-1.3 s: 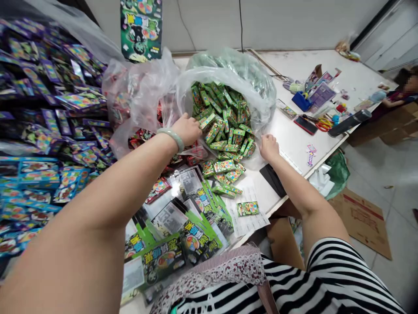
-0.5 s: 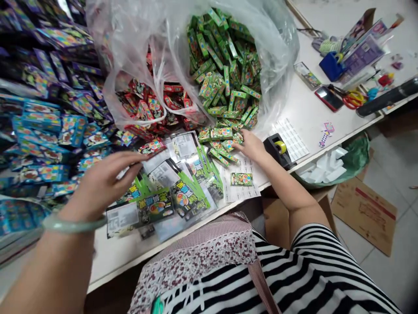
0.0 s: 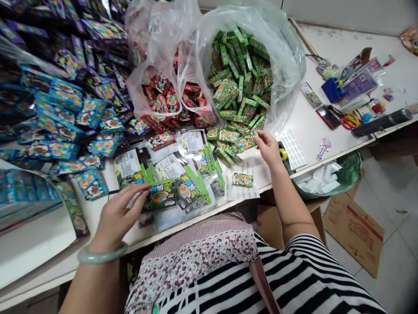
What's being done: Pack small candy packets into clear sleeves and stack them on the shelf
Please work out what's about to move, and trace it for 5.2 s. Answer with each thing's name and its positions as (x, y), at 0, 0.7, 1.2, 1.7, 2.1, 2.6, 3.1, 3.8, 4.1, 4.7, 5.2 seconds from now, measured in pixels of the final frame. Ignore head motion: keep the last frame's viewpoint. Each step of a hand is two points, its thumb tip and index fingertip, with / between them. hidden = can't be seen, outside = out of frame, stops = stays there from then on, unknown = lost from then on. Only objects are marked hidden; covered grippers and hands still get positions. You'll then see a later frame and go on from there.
clear sleeve with green-black printed card: (150, 196) (127, 215) (149, 200) (140, 202) (141, 204) (145, 208) (146, 204) (130, 206) (132, 206) (135, 205) (136, 204)
green candy packet: (246, 142) (161, 222) (187, 189) (165, 209) (169, 186) (176, 195) hidden hidden hidden hidden hidden
red candy packet: (161, 140) (161, 140) (161, 140) (161, 140) (161, 140) (161, 140) (161, 140) (160, 143) (160, 142) (183, 172) (176, 165)
left hand: (147, 196)/(155, 186) (146, 226)/(153, 212) (162, 211)/(158, 179) (157, 216)/(139, 182) (159, 218)/(140, 183) (162, 222)/(146, 188) (163, 215)/(140, 185) (150, 214)/(119, 187) (152, 214)/(123, 187) (153, 217)/(126, 187) (156, 214)/(128, 187)
right hand: (254, 135)/(254, 132) (175, 232)/(135, 220) (190, 205)/(185, 182) (177, 225)/(152, 207) (174, 200)/(159, 181) (183, 209)/(165, 197) (167, 208)/(166, 196) (162, 147)/(161, 141) (155, 150)/(161, 135) (186, 170)/(179, 158) (178, 181)/(167, 159)

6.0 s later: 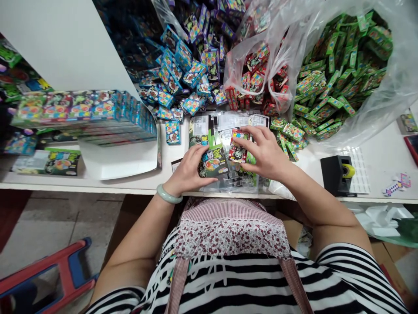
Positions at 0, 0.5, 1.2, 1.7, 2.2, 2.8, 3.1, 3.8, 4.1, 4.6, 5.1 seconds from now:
clear sleeve with green-black printed card: (206, 164) (207, 167) (203, 165) (202, 159) (202, 159) (198, 155) (197, 157) (207, 166) (208, 164) (192, 163) (181, 159)
red candy packet: (238, 147) (236, 167) hidden hidden hidden hidden hidden hidden hidden hidden hidden
purple candy packet: hidden hidden hidden (217, 95) (220, 99) (239, 147) (236, 148) (236, 164) (233, 162) hidden hidden
blue candy packet: hidden hidden hidden hidden hidden (192, 103) (192, 103) (192, 103) (192, 103) (190, 103) (217, 118)
left hand: (217, 179)/(211, 146) (218, 183)/(214, 150) (219, 179)/(209, 146) (216, 169)/(208, 145) (213, 171)/(210, 148) (210, 168)/(196, 137) (209, 170)/(197, 140) (216, 181)/(212, 149) (217, 179)/(212, 148) (207, 178)/(189, 143) (196, 171)/(176, 139)
right hand: (240, 163)/(231, 141) (239, 182)/(230, 161) (224, 162)/(219, 154) (219, 104)/(217, 103) (225, 104)/(225, 100) (240, 147)/(247, 134) (236, 152)/(241, 135) (237, 173)/(220, 151) (225, 177)/(225, 163) (198, 112)/(192, 105) (220, 115)/(223, 118)

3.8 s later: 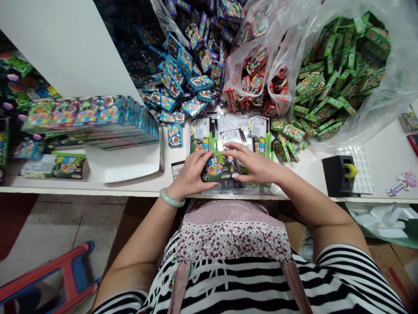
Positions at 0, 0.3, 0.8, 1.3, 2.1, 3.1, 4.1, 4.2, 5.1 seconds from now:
clear sleeve with green-black printed card: (209, 167) (210, 166) (194, 165) (184, 161) (201, 163) (210, 167) (217, 181) (215, 182) (213, 183)
blue candy packet: (194, 106) (194, 106) (192, 107) (218, 120) (238, 152) (237, 162) hidden hidden hidden
left hand: (218, 183)/(214, 151) (220, 181)/(214, 150) (209, 179)/(192, 145) (199, 173)/(179, 142) (213, 176)/(204, 146) (220, 182)/(215, 151) (210, 182)/(200, 158) (209, 182)/(197, 156) (196, 163)/(194, 160)
right hand: (239, 175)/(222, 153) (227, 179)/(227, 165) (200, 115)/(194, 108) (222, 117)/(224, 121) (241, 161)/(230, 145) (233, 179)/(222, 154) (227, 168)/(218, 159) (230, 166)/(230, 150) (222, 161)/(221, 156)

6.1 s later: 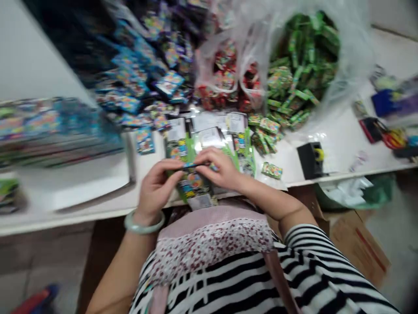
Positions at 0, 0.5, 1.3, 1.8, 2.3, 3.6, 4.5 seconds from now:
clear sleeve with green-black printed card: (195, 186) (207, 179) (199, 175) (211, 172) (209, 172) (201, 183) outside
pair of green candy packets: hidden (265, 122) (247, 112) (237, 115) stops
left hand: (185, 173)/(183, 170) (186, 164)/(179, 161) (188, 159)/(183, 152) (194, 156)/(189, 149) (190, 158)/(186, 151) (201, 162)/(194, 160) outside
right hand: (195, 169)/(193, 169) (279, 164)/(277, 161) (256, 118)/(260, 107) (271, 146)/(268, 146) (267, 148)/(265, 145) (198, 154)/(201, 154) (191, 158)/(197, 155)

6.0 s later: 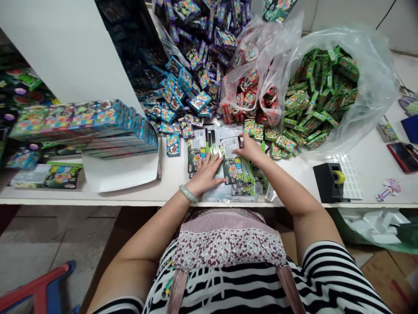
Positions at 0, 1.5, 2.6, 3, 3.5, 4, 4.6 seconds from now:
clear sleeve with green-black printed card: (235, 163) (211, 159) (200, 148) (207, 157) (218, 182) (220, 190) (221, 190)
left hand: (226, 179)/(224, 158) (205, 157)/(210, 152) (190, 152)/(193, 141) (200, 153)/(203, 150) (207, 170)/(199, 149) (206, 170)/(209, 170) (216, 170)/(212, 168)
right hand: (235, 152)/(239, 139) (216, 150)/(215, 139) (219, 143)/(217, 132) (214, 168)/(223, 166) (228, 193)/(230, 178) (232, 173)/(231, 169) (227, 172)/(233, 168)

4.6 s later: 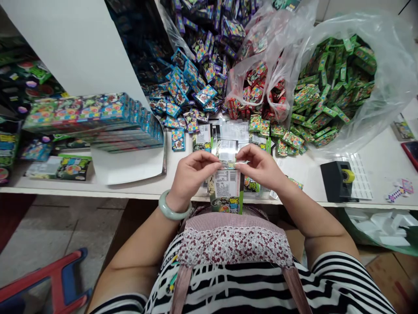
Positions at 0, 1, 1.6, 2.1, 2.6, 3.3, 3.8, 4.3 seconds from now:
clear sleeve with green-black printed card: (227, 186) (224, 185) (228, 183) (227, 182) (235, 185) (227, 188) (213, 161) (240, 172)
left hand: (222, 165)/(217, 163) (215, 167)/(212, 163) (219, 167)/(215, 161) (218, 167)/(214, 161) (228, 165)/(225, 166) (226, 167)/(220, 162) (197, 148)/(192, 139) (242, 163)/(242, 156)
right hand: (233, 167)/(238, 164) (261, 160)/(259, 156) (284, 158)/(283, 151) (283, 160)/(281, 157) (251, 164)/(254, 167) (224, 160)/(228, 160) (264, 149)/(264, 147) (302, 171)/(305, 162)

